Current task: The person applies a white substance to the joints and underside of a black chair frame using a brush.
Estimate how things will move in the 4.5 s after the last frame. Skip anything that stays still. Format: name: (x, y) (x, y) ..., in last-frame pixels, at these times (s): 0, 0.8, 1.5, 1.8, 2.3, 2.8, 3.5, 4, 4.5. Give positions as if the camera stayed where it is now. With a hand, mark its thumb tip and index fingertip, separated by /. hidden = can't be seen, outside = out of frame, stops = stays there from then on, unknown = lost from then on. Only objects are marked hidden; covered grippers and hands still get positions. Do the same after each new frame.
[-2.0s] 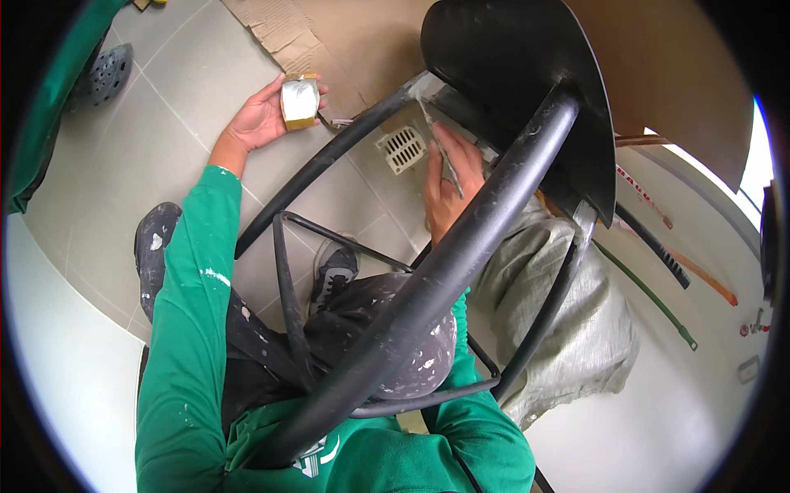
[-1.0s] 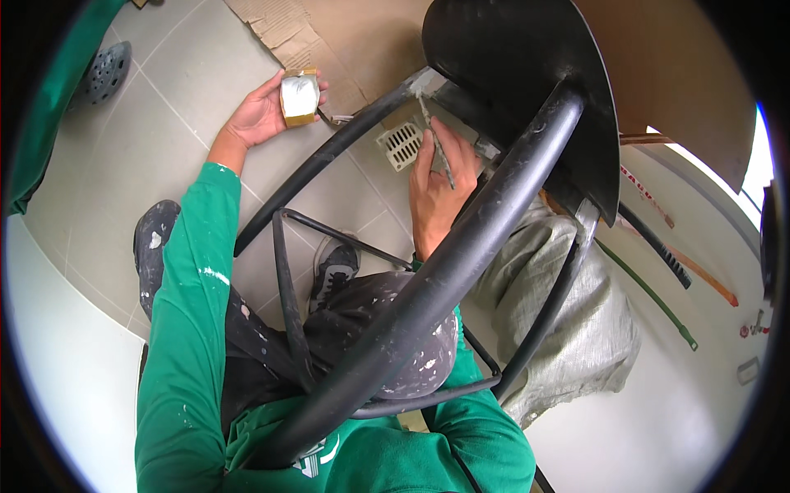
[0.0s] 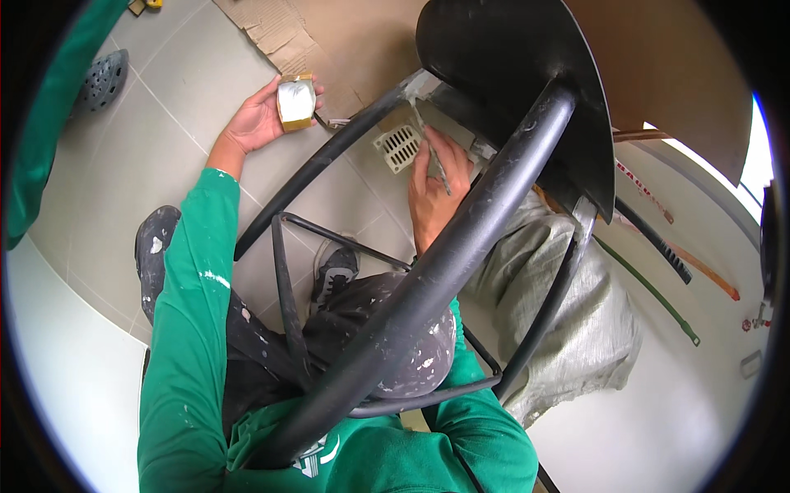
small cardboard tray of white paste: (295, 102) (324, 100) (329, 115) (324, 106) (298, 92) stops
thin paintbrush: (431, 147) (405, 148) (407, 150) (420, 144) (457, 130) (459, 128) (464, 123) (464, 126) (460, 132)
left hand: (277, 73)/(315, 77) (298, 64)/(337, 74) (307, 75)/(343, 91) (305, 70)/(339, 84) (274, 65)/(317, 65) stops
right hand: (427, 146)/(430, 129) (395, 146)/(394, 127) (406, 159)/(402, 140) (422, 158)/(427, 140) (449, 126)/(451, 111) (449, 120)/(450, 104) (455, 116)/(456, 100) (453, 121)/(455, 104) (450, 123)/(452, 108)

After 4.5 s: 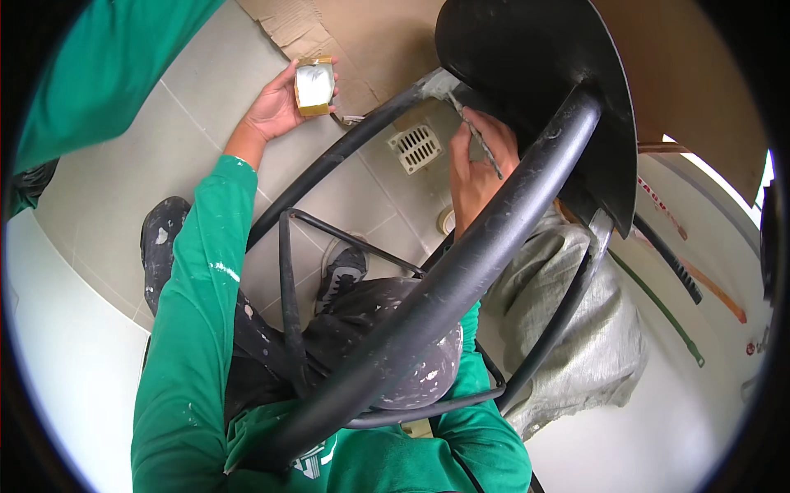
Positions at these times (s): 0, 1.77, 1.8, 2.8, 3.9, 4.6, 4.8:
small cardboard tray of white paste: (314, 86) (312, 85) (312, 85) (312, 84) (197, 168) (144, 350) (113, 410)
thin paintbrush: (476, 134) (477, 127) (476, 126) (470, 139) (407, 331) (537, 466) (534, 410)
left hand: (293, 57)/(334, 61) (293, 57)/(335, 62) (293, 57)/(335, 62) (290, 57)/(334, 60) (157, 142)/(215, 116) unknown
right hand: (467, 124)/(469, 110) (469, 116)/(472, 102) (468, 117)/(472, 101) (458, 131)/(461, 115) (407, 328)/(400, 318) (540, 474)/(547, 451) (515, 411)/(526, 403)

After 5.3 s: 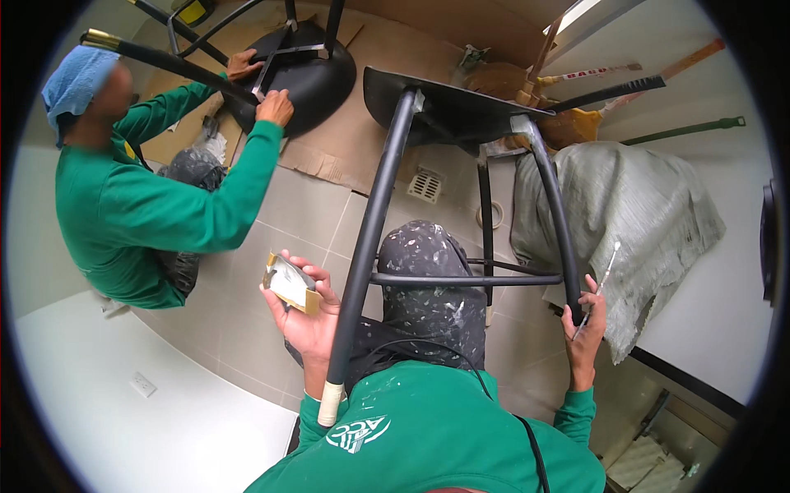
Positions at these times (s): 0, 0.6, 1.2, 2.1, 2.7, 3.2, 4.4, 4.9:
small cardboard tray of white paste: (291, 283) (226, 203) (313, 146) (404, 155) (407, 161) (407, 159) (389, 152) (386, 149)
thin paintbrush: (597, 290) (595, 259) (584, 251) (473, 165) (468, 156) (494, 161) (504, 154) (498, 157)
black metal-legged chair: (459, 123) (438, 111) (440, 119) stops
left hand: (261, 284)/(282, 248) (207, 216)/(219, 169) (281, 136)/(322, 114) (387, 124)/(421, 134) (394, 128)/(422, 139) (390, 124)/(423, 134) (374, 121)/(410, 127) (375, 119)/(407, 123)
right hand: (570, 307)/(583, 301) (562, 282)/(580, 269) (551, 273)/(568, 254) (473, 175)/(464, 157) (467, 161)/(461, 152) (501, 167)/(495, 156) (511, 149)/(506, 150) (511, 154)/(505, 152)

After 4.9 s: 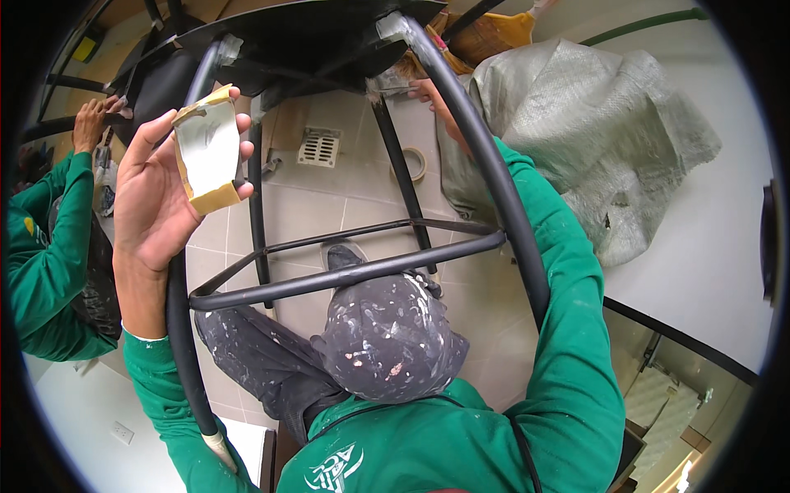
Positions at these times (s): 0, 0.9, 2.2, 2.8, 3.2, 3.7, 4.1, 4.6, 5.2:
small cardboard tray of white paste: (209, 150) (203, 148) (206, 148) (207, 144) (201, 149) (212, 148) (224, 151) (238, 158) (232, 158)
thin paintbrush: (405, 90) (401, 85) (408, 87) (412, 82) (403, 80) (453, 61) outside (318, 112) (363, 82)
left hand: (170, 113)/(233, 90) (165, 113)/(227, 89) (165, 113)/(229, 88) (165, 112)/(230, 86) (147, 129)/(208, 99) (170, 109)/(236, 88) (174, 114)/(249, 99) (182, 118)/(248, 110) (179, 121)/(250, 107)
right hand: (422, 83)/(412, 81) (414, 81)/(405, 79) (410, 83)/(407, 81) (412, 80)/(422, 85) (410, 78)/(411, 86) (448, 56)/(441, 59) (547, 8)/outside (315, 115)/(292, 113) (396, 83)/(370, 73)

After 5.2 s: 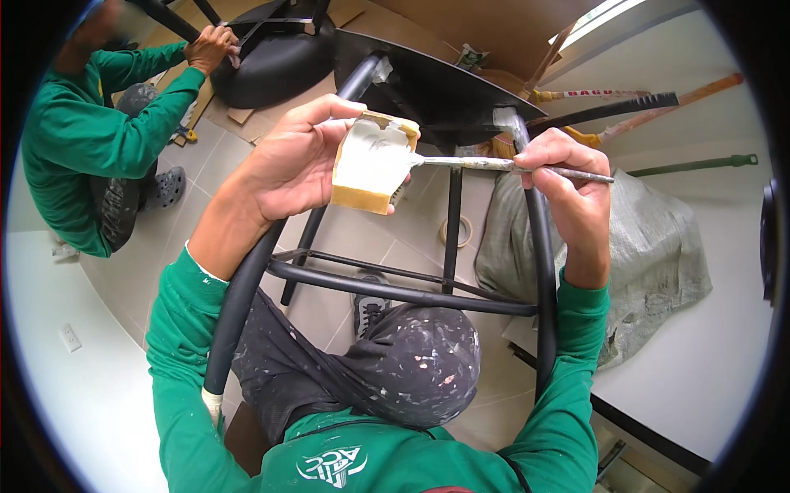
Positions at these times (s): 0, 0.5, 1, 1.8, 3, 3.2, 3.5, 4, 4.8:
small cardboard tray of white paste: (373, 161) (369, 153) (355, 145) (356, 144) (357, 146) (357, 145) (353, 145) (349, 143) hidden
thin paintbrush: (513, 165) (591, 120) (536, 169) (488, 166) (488, 163) (484, 158) (484, 162) stops
left hand: (350, 105)/(402, 130) (350, 97)/(407, 126) (344, 90)/(400, 118) (345, 88)/(399, 113) (347, 89)/(400, 114) (347, 90)/(399, 114) (346, 91)/(392, 112) (345, 91)/(392, 113) unknown
right hand: (534, 177)/(519, 162) (615, 149)/(603, 133) (533, 164)/(526, 166) (487, 166)/(486, 162) (489, 165)/(486, 163) (494, 158)/(491, 159) (488, 164)/(486, 165) (490, 157)/(490, 164) (485, 165)/(483, 164)

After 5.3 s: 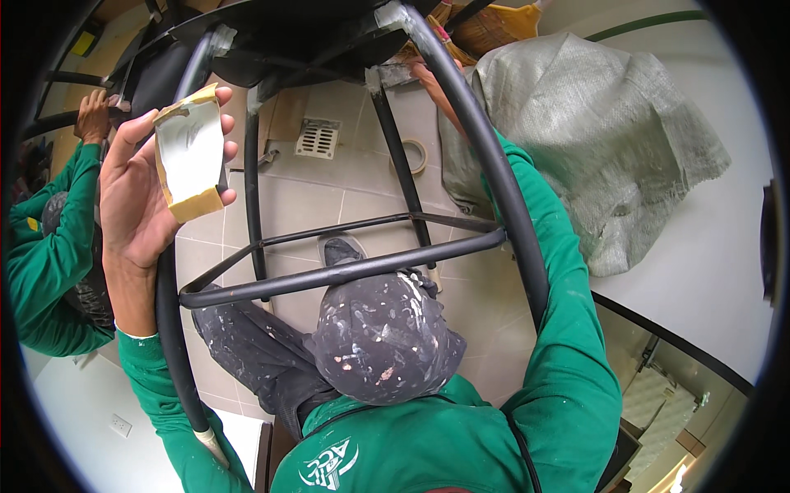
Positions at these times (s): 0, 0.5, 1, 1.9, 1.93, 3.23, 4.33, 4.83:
small cardboard tray of white paste: hidden (197, 152) (218, 144) (228, 139) (227, 139) (219, 137) (219, 134) (214, 138)
thin paintbrush: (402, 67) (421, 64) (492, 4) (334, 76) (339, 74) (442, 64) (394, 106) (395, 110)
right hand: (415, 65)/(414, 71) (431, 62)/(427, 62) (543, 25)/outside (376, 77)/(340, 61) (379, 78)/(342, 61) (483, 58)/(474, 56) (402, 117)/(389, 103) (401, 120)/(389, 106)

